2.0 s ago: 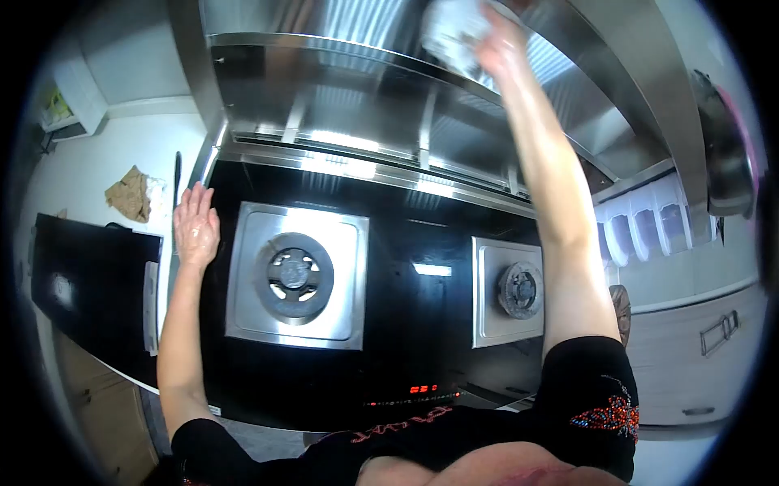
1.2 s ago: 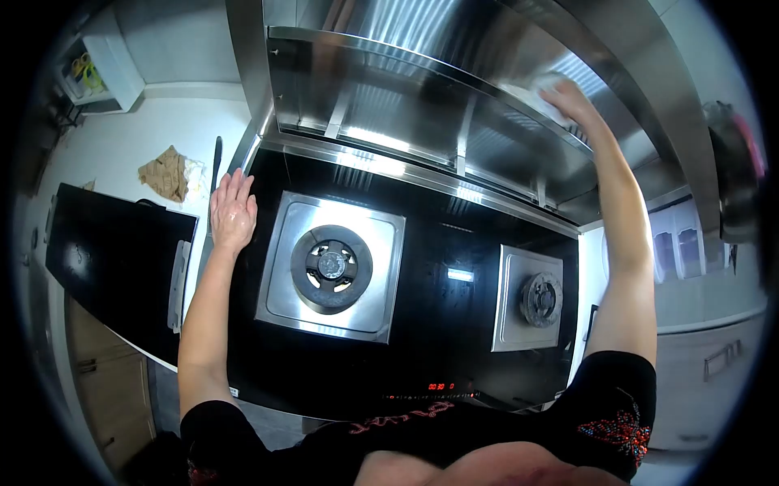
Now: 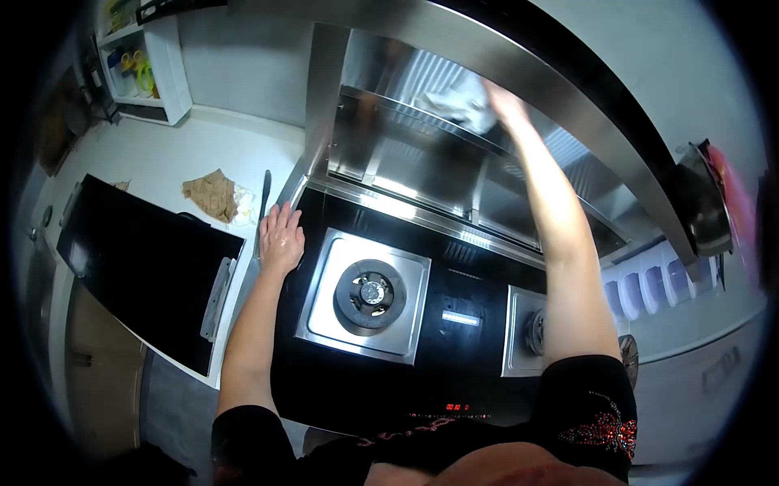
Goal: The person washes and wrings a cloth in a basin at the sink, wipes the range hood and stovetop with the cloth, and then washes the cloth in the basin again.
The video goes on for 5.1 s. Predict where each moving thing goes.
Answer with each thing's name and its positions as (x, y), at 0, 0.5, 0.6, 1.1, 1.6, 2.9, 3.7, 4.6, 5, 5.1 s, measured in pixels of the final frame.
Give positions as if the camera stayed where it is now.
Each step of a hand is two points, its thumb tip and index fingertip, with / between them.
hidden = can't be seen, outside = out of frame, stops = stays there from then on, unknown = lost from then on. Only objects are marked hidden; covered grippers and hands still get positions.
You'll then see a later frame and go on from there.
white cloth: (460, 104) (640, 265) (665, 295) (638, 173) (301, 3) (642, 225) (502, 158) (564, 220) (411, 157) (379, 146)
right hand: (482, 75)/(490, 71) (660, 270)/(657, 262) (677, 288)/(675, 280) (576, 156)/(575, 145) (296, 35)/(266, 6) (639, 231)/(639, 225) (468, 160)/(468, 152) (581, 207)/(578, 202) (431, 128)/(427, 127) (393, 119)/(387, 119)

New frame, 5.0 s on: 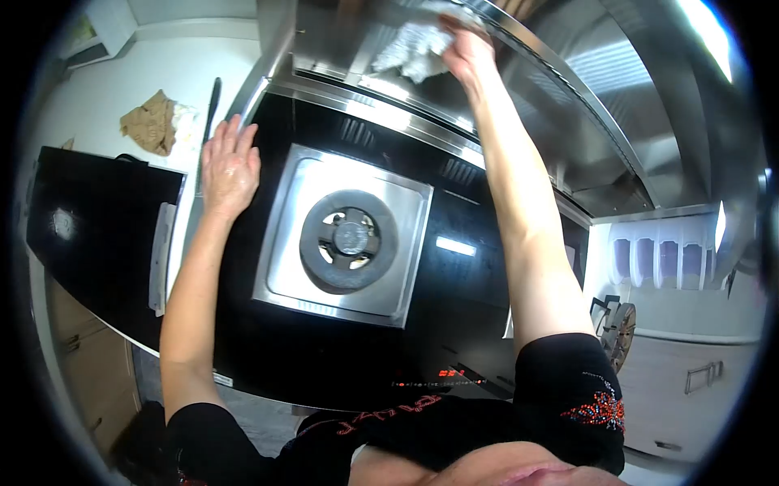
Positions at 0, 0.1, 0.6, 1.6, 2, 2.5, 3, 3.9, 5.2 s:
white cloth: (414, 50) (369, 35) (480, 97) (331, 44) (326, 26) (328, 30) (327, 24) (550, 180) (602, 176)
right hand: (447, 16)/(440, 13) outside/(383, 0) (490, 69)/(487, 64) (322, 62)/(324, 60) (331, 0)/outside outside outside (588, 151)/(576, 141) (624, 175)/(621, 172)

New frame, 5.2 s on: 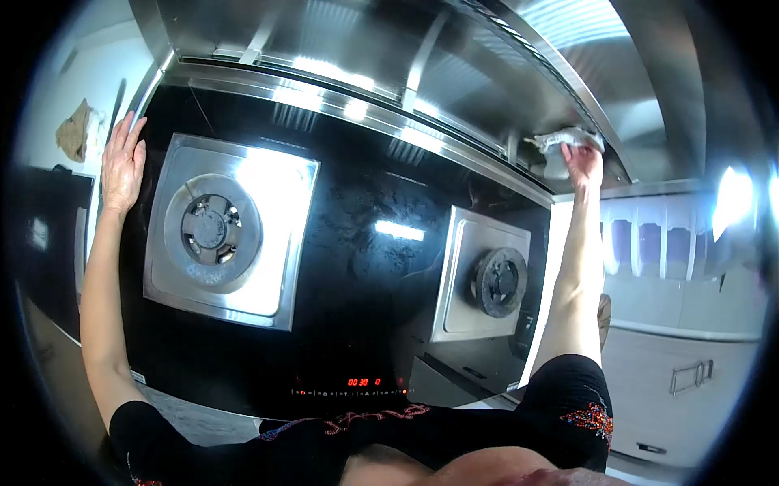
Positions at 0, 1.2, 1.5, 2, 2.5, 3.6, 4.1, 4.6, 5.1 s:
white cloth: (562, 145) (507, 114) (560, 155) (451, 97) (511, 140) (412, 92) (424, 95) (441, 104) (427, 102)
right hand: (591, 142)/(587, 139) (504, 115)/(502, 113) (538, 156)/(539, 156) (430, 102)/(435, 102) (502, 146)/(504, 148) (408, 101)/(411, 102) (424, 96)/(427, 99) (439, 113)/(440, 110) (428, 114)/(433, 113)

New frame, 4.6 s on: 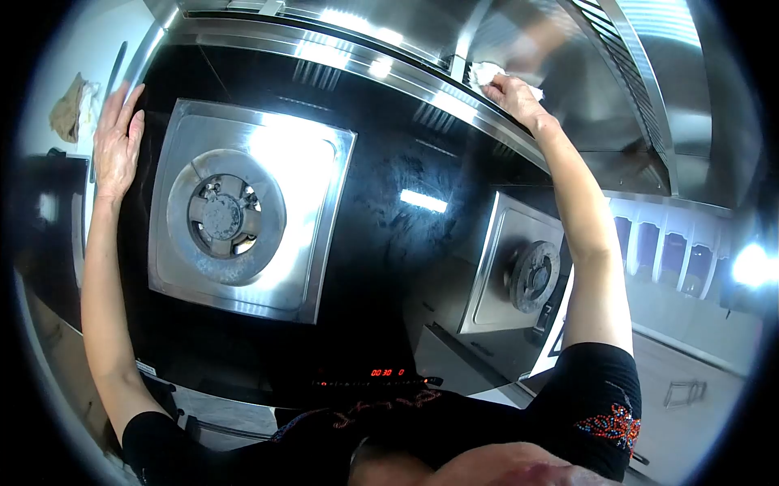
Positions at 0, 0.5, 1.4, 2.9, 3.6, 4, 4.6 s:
white cloth: (492, 78) (476, 73) (340, 170) (424, 36) (442, 51) (429, 47) (338, 11)
left hand: (139, 112)/(137, 85) (138, 112)/(138, 84) (336, 135)/(345, 131) (408, 37)/(411, 37) (424, 53)/(430, 55) (415, 52)/(420, 58) outside
right hand: (489, 87)/(489, 84) (477, 87)/(481, 86) (434, 152)/(418, 132) (460, 191)/(470, 170) stops

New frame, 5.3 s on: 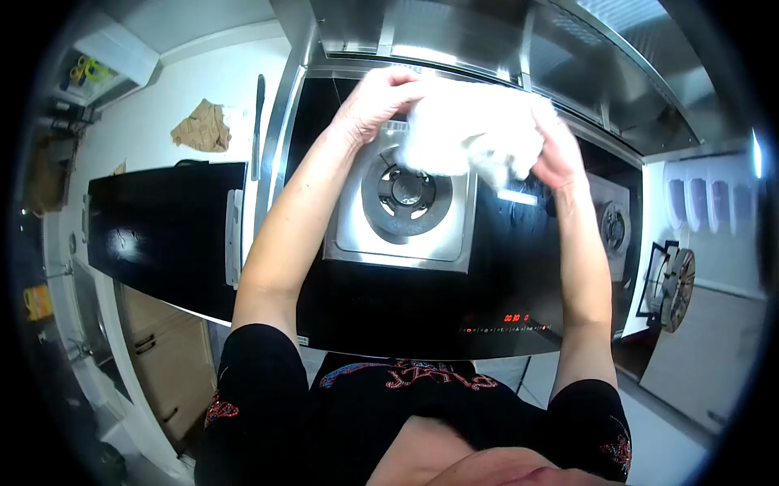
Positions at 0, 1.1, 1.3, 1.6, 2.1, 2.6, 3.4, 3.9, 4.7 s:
white cloth: (472, 129) (363, 18) (348, 28) (335, 31) (381, 15) (346, 48) (446, 64) (501, 81) (518, 68)
left hand: (430, 91)/(428, 89) (313, 109)/(300, 94) stops
right hand: (536, 109)/(517, 104) (358, 4)/(363, 8) (343, 13)/(354, 14) (333, 20)/(332, 26) outside (344, 54)/(363, 54) (364, 58)/(377, 61) (483, 86)/(506, 90) (536, 59)/(528, 58)

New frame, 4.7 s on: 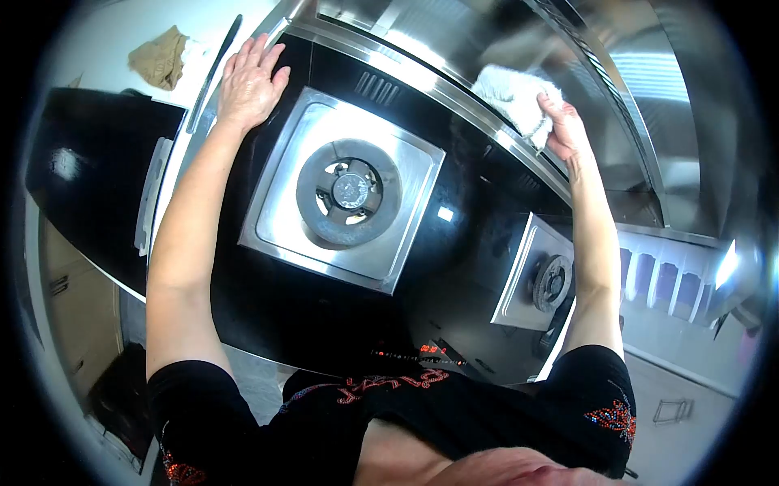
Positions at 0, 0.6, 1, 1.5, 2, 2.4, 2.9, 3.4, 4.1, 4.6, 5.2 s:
white cloth: (516, 98) (452, 169) (439, 72) (345, 7) (470, 54) (396, 36) (452, 53) (341, 5) (378, 41) (564, 134) (575, 178)
right hand: (540, 97)/(531, 93) (451, 202)/(467, 173) (462, 48)/(453, 47) (353, 14)/(353, 13) (476, 47)/(462, 46) (401, 43)/(407, 51) (468, 38)/(462, 45) (338, 17)/(348, 20) (387, 40)/(395, 48) (589, 132)/(579, 129) (573, 176)/(567, 176)

